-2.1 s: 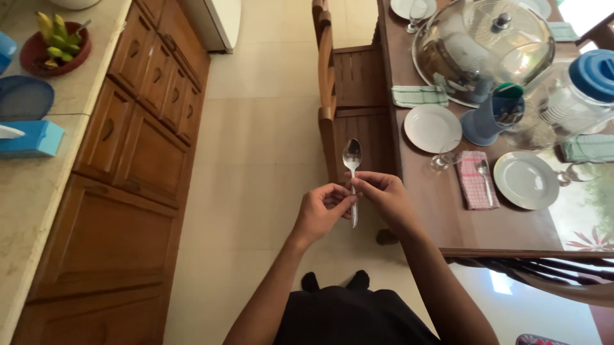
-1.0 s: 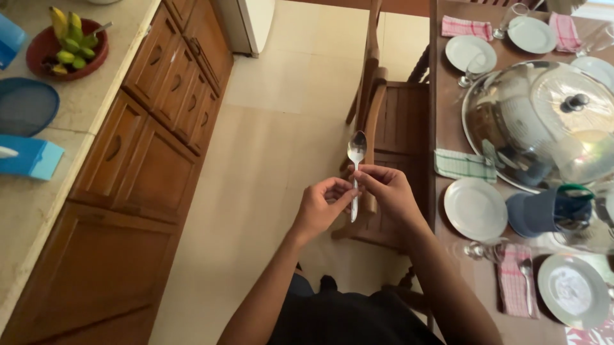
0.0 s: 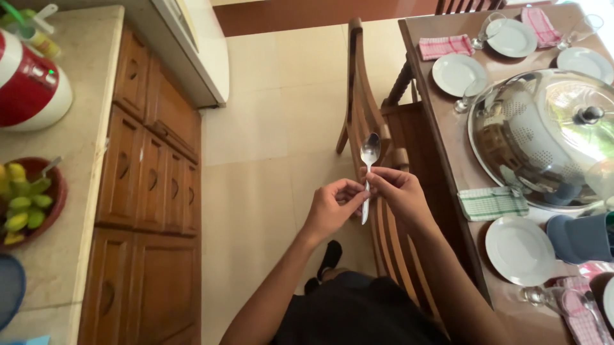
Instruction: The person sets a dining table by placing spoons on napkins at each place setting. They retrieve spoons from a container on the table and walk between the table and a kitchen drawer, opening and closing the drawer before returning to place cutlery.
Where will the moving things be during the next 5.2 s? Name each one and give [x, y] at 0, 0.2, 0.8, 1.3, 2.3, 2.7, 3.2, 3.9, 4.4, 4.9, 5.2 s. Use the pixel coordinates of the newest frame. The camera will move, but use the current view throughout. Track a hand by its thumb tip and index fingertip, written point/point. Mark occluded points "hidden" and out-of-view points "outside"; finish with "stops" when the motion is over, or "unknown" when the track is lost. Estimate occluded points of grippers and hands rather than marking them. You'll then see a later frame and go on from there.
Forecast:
metal spoon: [368, 177] [374, 156] [413, 124] [435, 134] [492, 179] [511, 180] [530, 190] [508, 205] [499, 210] stops
left hand: [367, 196]/[363, 192] [372, 176]/[369, 172] [406, 137]/[403, 137] [423, 143]/[422, 143] [473, 183]/[472, 184] [485, 181]/[485, 182] [509, 189]/[508, 190] [494, 202]/[495, 203] [485, 207]/[487, 208] stops
right hand: [365, 177]/[365, 171] [373, 157]/[372, 152] [409, 119]/[412, 117] [436, 127]/[439, 128] [493, 171]/[500, 172] [511, 170]/[519, 176] [524, 188]/[531, 192] [501, 205]/[507, 207] [491, 210]/[497, 212] stops

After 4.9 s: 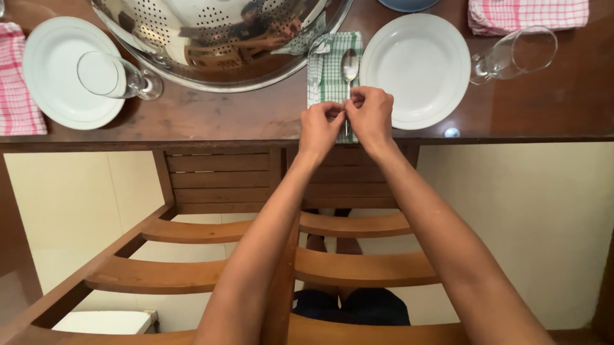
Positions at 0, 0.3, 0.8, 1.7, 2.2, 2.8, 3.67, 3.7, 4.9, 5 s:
left hand: [342, 114]/[345, 110] [341, 114]/[344, 108] [341, 112]/[343, 107] [340, 108]/[342, 106] [340, 108]/[342, 105] [339, 114]/[337, 105] outside/[336, 316] outside/[336, 328] outside outside
right hand: [348, 103]/[351, 93] [347, 102]/[349, 92] [347, 100]/[350, 89] [347, 96]/[350, 88] [348, 95]/[352, 87] [359, 102]/[371, 86] [430, 314]/[465, 263] [431, 323]/[467, 270] outside outside

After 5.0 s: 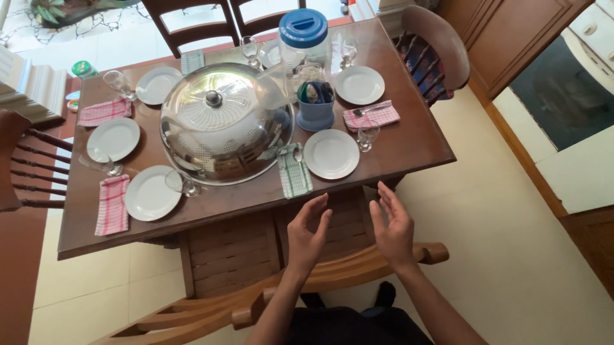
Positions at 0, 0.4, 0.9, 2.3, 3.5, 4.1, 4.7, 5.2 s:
left hand: [330, 212]/[325, 195] [385, 212]/[378, 197] [421, 210]/[416, 196] [503, 160]/[494, 149] [429, 61]/[421, 54] [396, 52]/[388, 48] [361, 67]/[356, 65] [334, 84]/[334, 84]
right hand: [372, 203]/[381, 185] [430, 200]/[433, 180] [465, 198]/[464, 177] [539, 155]/[535, 136] [459, 50]/[455, 36] [420, 42]/[413, 32] [376, 49]/[371, 47] [341, 67]/[337, 67]

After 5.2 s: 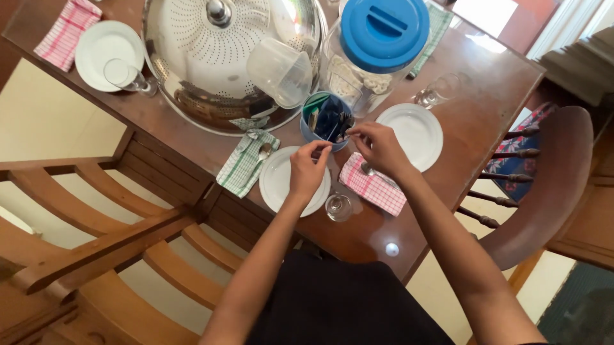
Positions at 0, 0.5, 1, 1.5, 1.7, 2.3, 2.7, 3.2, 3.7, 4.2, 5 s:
metal spoon: hidden hidden hidden hidden [343, 131] [348, 120] [362, 118] [368, 133] [383, 156] [389, 176] [385, 258]
left hand: [328, 148]/[331, 145] [333, 137]/[335, 135] [332, 135]/[336, 134] [335, 137]/[335, 134] [335, 132]/[336, 130] [343, 135]/[345, 123] [350, 136]/[352, 128] [363, 154]/[365, 140] [377, 184]/[376, 177] [381, 203]/[381, 199] [384, 290]/[384, 281]
right hand: [354, 138]/[349, 133] [345, 131]/[346, 131] [345, 132]/[347, 133] [345, 130]/[344, 130] [346, 126]/[347, 124] [360, 112]/[357, 115] [370, 118]/[371, 106] [368, 137]/[373, 133] [379, 156]/[380, 149] [381, 178]/[383, 168] [380, 265]/[380, 248]

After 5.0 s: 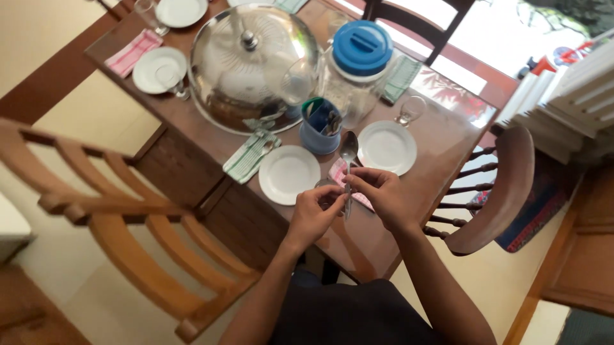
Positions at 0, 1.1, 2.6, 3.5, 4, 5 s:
metal spoon: [347, 173] [233, 290] outside outside outside outside
left hand: [345, 197]/[347, 194] [242, 314]/[245, 307] outside outside outside outside
right hand: [343, 176]/[345, 173] [227, 300]/[231, 286] outside outside outside outside

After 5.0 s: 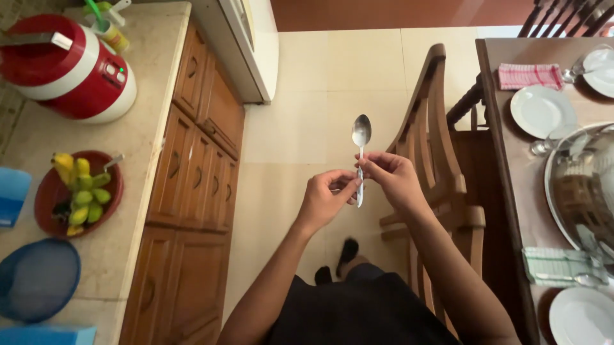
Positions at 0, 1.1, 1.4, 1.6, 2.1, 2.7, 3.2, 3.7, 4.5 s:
metal spoon: [361, 160] outside outside outside outside outside outside outside outside
left hand: [358, 183]/[358, 179] outside outside outside outside outside outside outside outside
right hand: [357, 162]/[358, 158] outside outside outside outside outside outside outside outside

